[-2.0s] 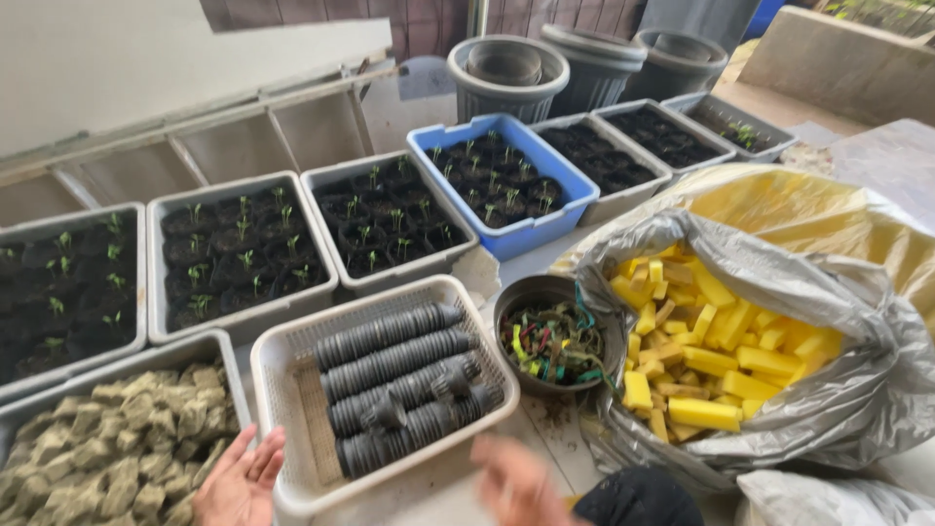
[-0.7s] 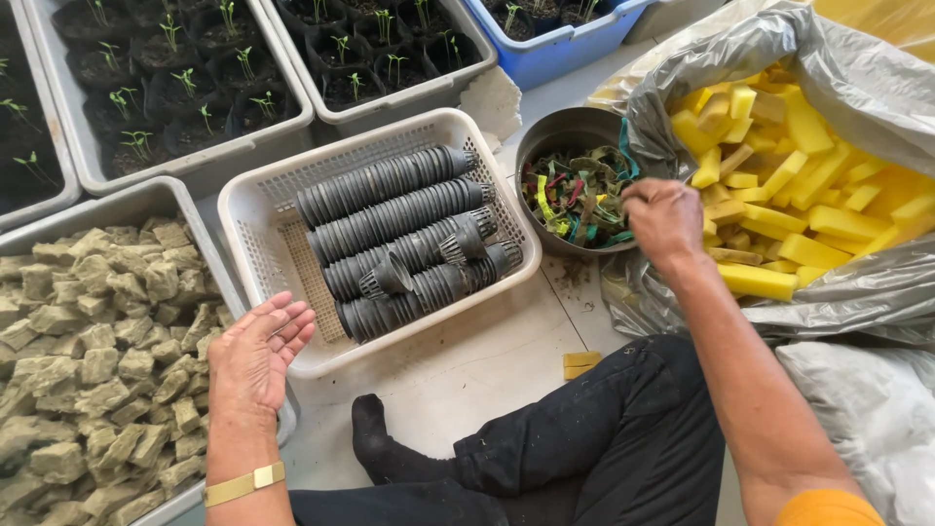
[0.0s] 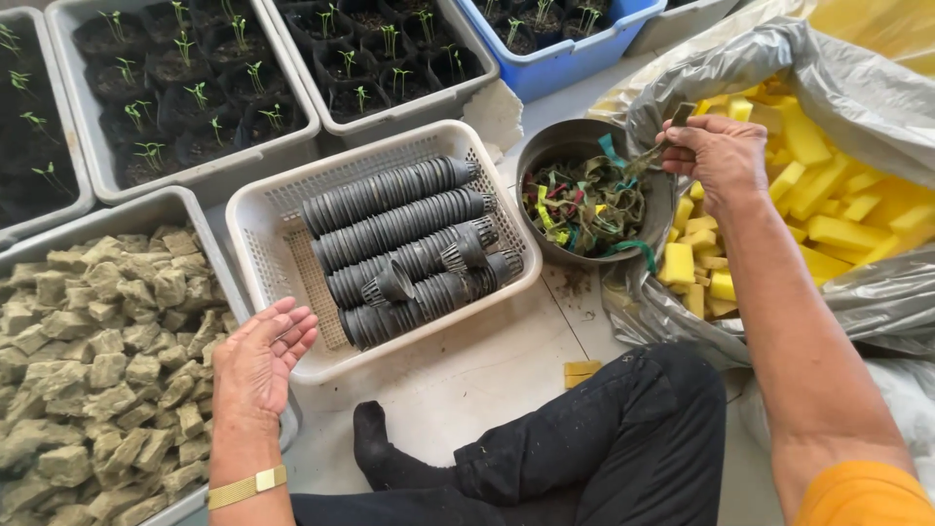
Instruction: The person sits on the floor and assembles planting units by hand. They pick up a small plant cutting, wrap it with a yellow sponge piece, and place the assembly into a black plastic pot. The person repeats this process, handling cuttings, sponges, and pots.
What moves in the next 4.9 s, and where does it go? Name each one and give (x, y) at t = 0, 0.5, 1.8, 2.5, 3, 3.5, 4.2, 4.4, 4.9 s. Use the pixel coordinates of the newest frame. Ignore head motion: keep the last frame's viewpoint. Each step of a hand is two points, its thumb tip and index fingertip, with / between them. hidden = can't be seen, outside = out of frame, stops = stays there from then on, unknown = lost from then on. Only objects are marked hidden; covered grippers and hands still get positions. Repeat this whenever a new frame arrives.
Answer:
olive-green fabric strip: (656, 148) (471, 378) (468, 375) (461, 369) (156, 267) (72, 309) (123, 250) (128, 245) (299, 267)
left hand: (282, 317)/(290, 303) (462, 351)/(475, 336) (466, 380)/(477, 383) (459, 376)/(474, 379) (154, 296)/(166, 287) (73, 324)/(75, 321) (136, 260)/(138, 259) (133, 257)/(137, 259) (276, 266)/(280, 260)
right hand: (674, 128)/(673, 123) (473, 349)/(467, 361) (488, 406)/(486, 382) (480, 396)/(477, 379) (508, 361)/(509, 349) (489, 379)/(492, 370) (475, 385)/(480, 375) (477, 384)/(482, 375) (471, 380)/(473, 370)

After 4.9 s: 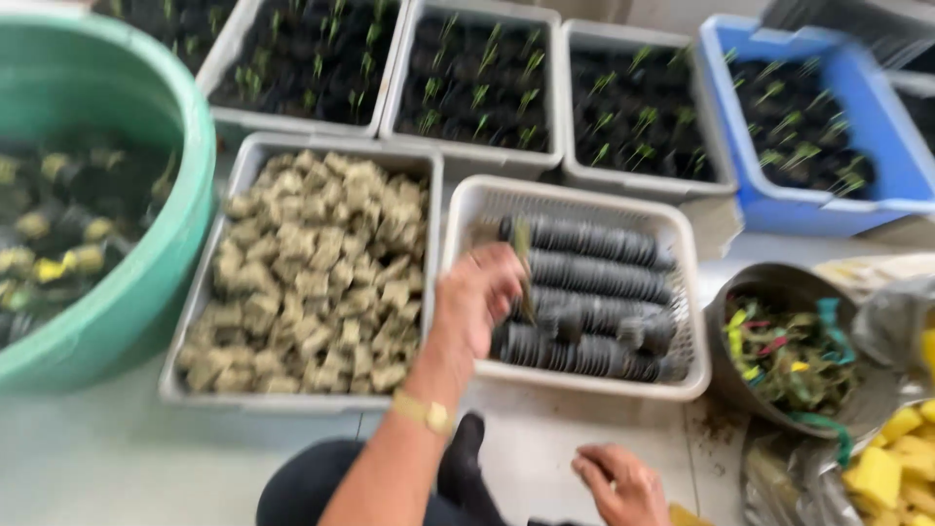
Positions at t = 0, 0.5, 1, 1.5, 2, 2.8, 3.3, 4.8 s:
olive-green fabric strip: (523, 272) (573, 284) (515, 278) (526, 287) (519, 281) (490, 294) (456, 289) (574, 357)
left hand: (508, 261)/(512, 258) (557, 289)/(557, 279) (495, 281)/(509, 282) (509, 280)/(516, 280) (522, 290)/(527, 287) (473, 306)/(482, 305) (460, 307)/(468, 300) (580, 371)/(584, 372)
right hand: (584, 458)/(587, 449) (586, 328)/(598, 303) (532, 287)/(527, 279) (543, 305)/(539, 298) (543, 303)/(546, 292) (542, 311)/(536, 313) (502, 310)/(496, 303) (621, 416)/(629, 404)

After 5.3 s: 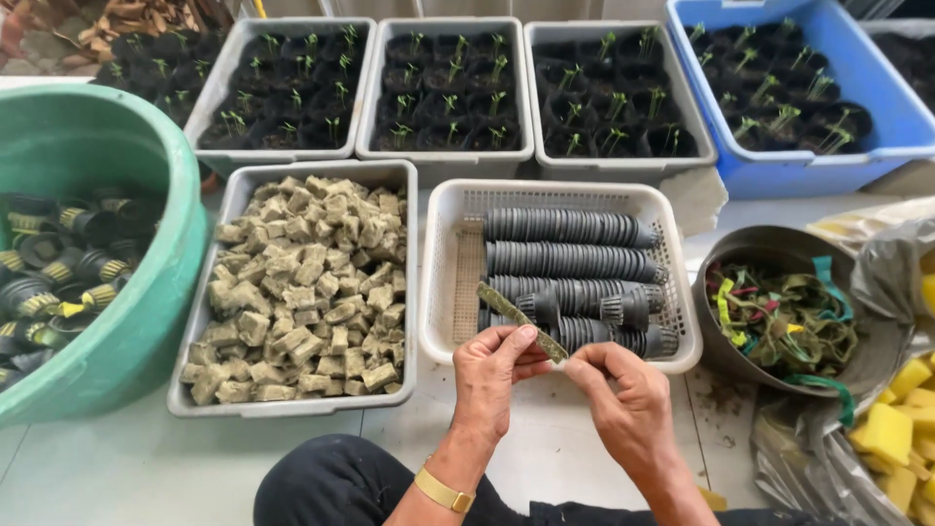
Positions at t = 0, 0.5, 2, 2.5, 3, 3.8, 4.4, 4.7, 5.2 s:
olive-green fabric strip: (523, 323) (535, 325) (633, 409) (630, 424) (628, 439) (618, 455) (635, 444) (614, 471) (615, 491)
left hand: (528, 329)/(535, 336) (543, 343)/(549, 346) unknown
right hand: (572, 365)/(573, 363) (561, 369)/(563, 368) (632, 408)/(645, 409) (629, 433)/(634, 437) (644, 453)/(653, 445) (668, 458)/(678, 444) (644, 457)/(651, 445) (627, 472)/(633, 463) (639, 460)/(643, 453)

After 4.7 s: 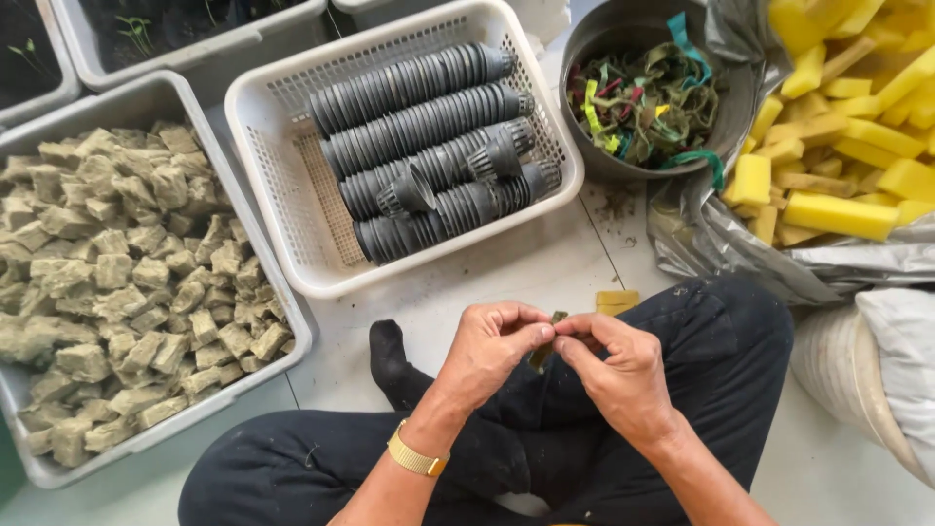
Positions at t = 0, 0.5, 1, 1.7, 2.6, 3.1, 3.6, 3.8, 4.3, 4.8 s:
olive-green fabric strip: (548, 340) (554, 360) (552, 351) (549, 361) (543, 362) (547, 364) (566, 319) (559, 288) (542, 310) (558, 328)
left hand: (547, 329)/(551, 325) (555, 335)/(562, 330) (549, 333)/(559, 322) (550, 336)/(558, 330) (546, 332)/(555, 328) (548, 336)/(557, 334) (532, 307)/(536, 309) (530, 298)/(545, 320) (534, 316)/(542, 303) (548, 335)/(557, 324)
right hand: (559, 339)/(562, 328) (566, 327)/(568, 320) (573, 326)/(579, 311) (571, 335)/(572, 322) (560, 335)/(567, 315) (578, 325)/(579, 301) (604, 292)/(602, 283) (562, 332)/(566, 318) (560, 343)/(566, 342) (614, 284)/(610, 291)

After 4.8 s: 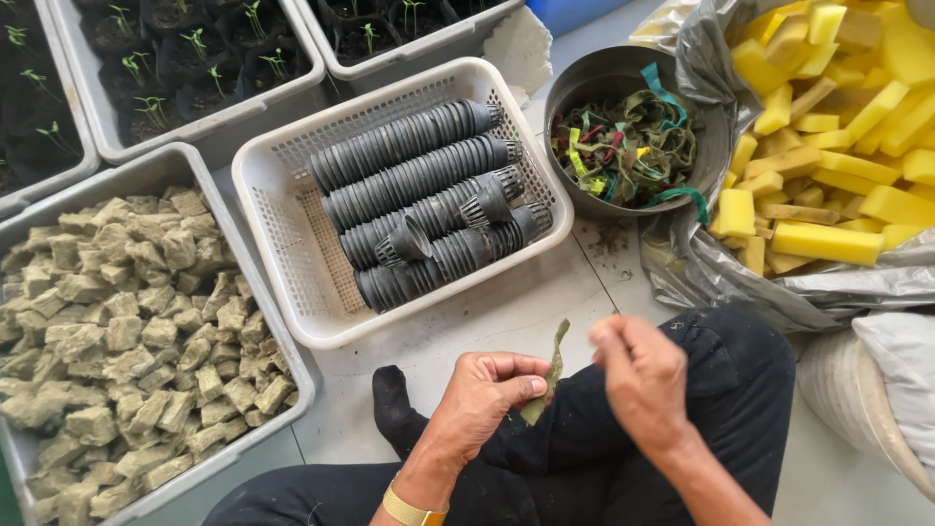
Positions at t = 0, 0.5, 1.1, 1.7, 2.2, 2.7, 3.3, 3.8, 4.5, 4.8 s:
olive-green fabric strip: (551, 374) (540, 374) (548, 372) (553, 377) (547, 379) (549, 375) (552, 372) (551, 382) (553, 386) (567, 355)
left hand: (541, 382)/(550, 369) (540, 377)/(546, 369) (541, 379)/(548, 369) (544, 382)/(551, 375) (542, 380)/(548, 379) (545, 378)/(551, 377) (547, 374)/(551, 371) (547, 378)/(554, 375) (551, 384)/(559, 368) (561, 388)/(557, 358)
right hand: (602, 328)/(599, 334) (555, 372)/(557, 366) (559, 374)/(565, 361) (572, 368)/(573, 349) (617, 322)/(627, 333) (561, 378)/(568, 375) (565, 372)/(570, 364) (586, 357)/(591, 347) (585, 354)/(592, 361) (564, 370)/(569, 381)

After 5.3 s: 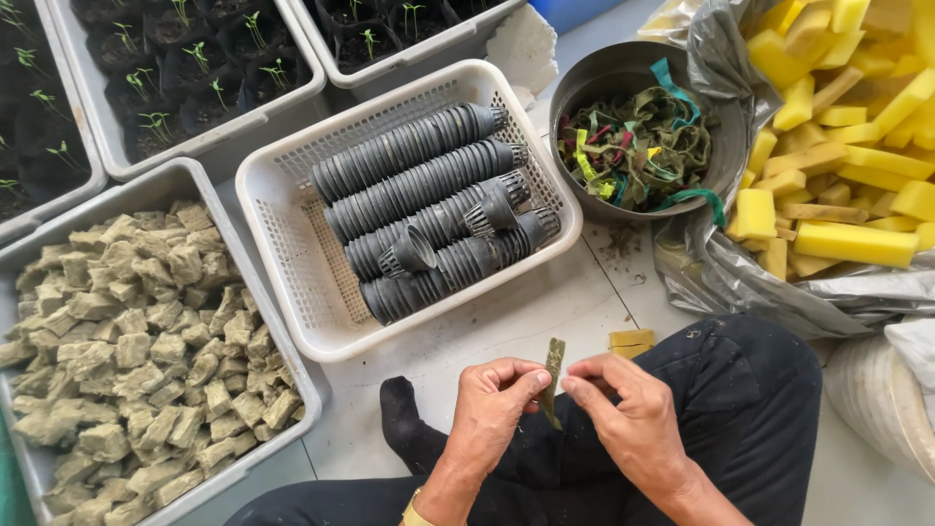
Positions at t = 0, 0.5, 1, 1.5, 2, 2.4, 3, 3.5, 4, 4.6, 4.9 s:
olive-green fabric strip: (551, 383) (560, 398) (557, 411) (565, 377) (563, 383) (568, 380) (560, 382) (566, 386) (568, 383) (564, 392) (617, 355)
left hand: (547, 374)/(551, 374) (558, 395)/(564, 381) (558, 393)/(567, 392) (569, 376)/(578, 375) (573, 349)/(583, 345) (572, 349)/(582, 349) (566, 351)/(572, 350) (576, 364)/(578, 365) (575, 372)/(578, 370) (576, 372)/(576, 373) (575, 389)/(578, 388)
right hand: (571, 381)/(577, 373) (596, 354)/(600, 353) (575, 389)/(578, 385) (580, 371)/(589, 367) (646, 315)/(643, 316) (589, 352)/(592, 341) (606, 349)/(611, 332) (607, 350)/(607, 349) (607, 345)/(600, 344) (595, 370)/(586, 359) (683, 326)/(672, 322)

